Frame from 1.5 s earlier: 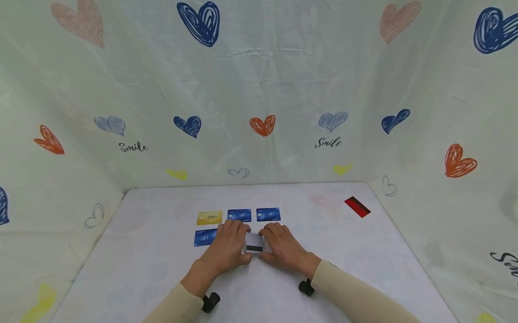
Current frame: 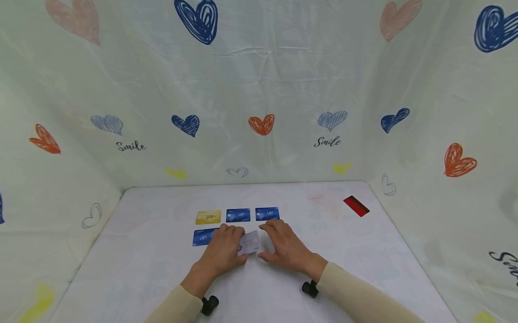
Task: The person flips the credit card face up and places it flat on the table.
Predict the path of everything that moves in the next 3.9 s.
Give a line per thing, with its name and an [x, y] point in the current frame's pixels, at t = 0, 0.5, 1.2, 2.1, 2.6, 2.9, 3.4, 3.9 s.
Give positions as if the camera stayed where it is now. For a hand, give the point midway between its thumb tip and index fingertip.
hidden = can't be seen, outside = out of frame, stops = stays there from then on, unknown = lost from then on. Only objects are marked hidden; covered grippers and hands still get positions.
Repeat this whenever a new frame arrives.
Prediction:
left hand: [244, 249] [246, 250] [242, 250] [240, 250] [240, 250] [240, 251] [240, 251] [249, 268]
right hand: [256, 245] [258, 248] [260, 248] [260, 248] [260, 249] [259, 249] [259, 249] [259, 262]

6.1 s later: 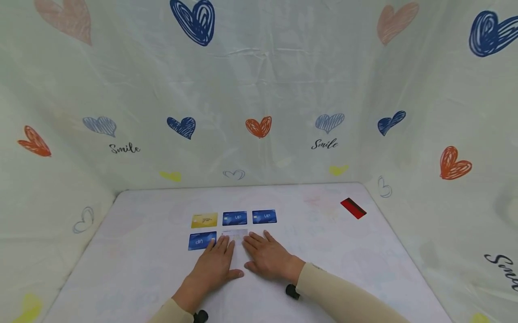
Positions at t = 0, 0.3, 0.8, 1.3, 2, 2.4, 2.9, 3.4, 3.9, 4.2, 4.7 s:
red credit card: [353, 208] [353, 208] [353, 208] [353, 208] [352, 208] [352, 208] [346, 209] [330, 216] [321, 220] [316, 222] [297, 236]
right hand: [240, 257] [240, 257] [240, 257] [244, 256] [331, 222] [347, 222] [343, 224] [329, 233] [323, 237] [318, 239] [300, 256]

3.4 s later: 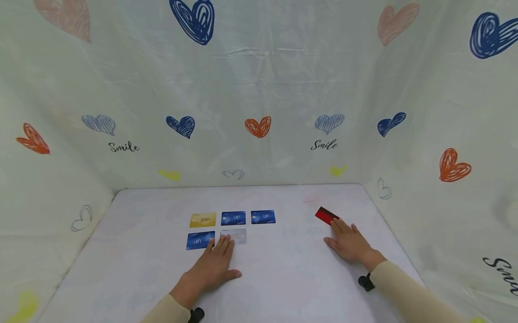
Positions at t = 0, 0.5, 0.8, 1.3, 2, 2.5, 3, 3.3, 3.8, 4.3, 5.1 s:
red credit card: [329, 217] [320, 221] [315, 223] [295, 237] [256, 259] [252, 263] [252, 263] [252, 265] [250, 265] [251, 264] [255, 259]
right hand: [328, 234] [322, 238] [317, 241] [298, 257] [259, 282] [261, 267] [258, 269] [258, 269] [259, 269] [258, 267] [256, 264]

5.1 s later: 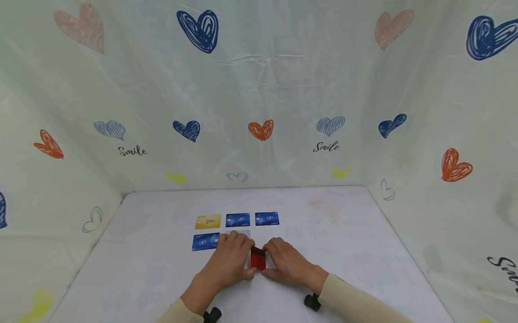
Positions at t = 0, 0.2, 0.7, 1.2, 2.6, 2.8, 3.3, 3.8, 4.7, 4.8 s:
red credit card: [258, 258] [259, 259] [258, 254] [258, 254] [260, 254] [264, 252] [269, 251] [271, 241] stops
left hand: [253, 261] [255, 261] [255, 258] [256, 258] [251, 259] [253, 257] [257, 255] [260, 245] stops
right hand: [260, 264] [259, 265] [256, 261] [255, 260] [266, 256] [269, 254] [276, 252] [279, 244] stops

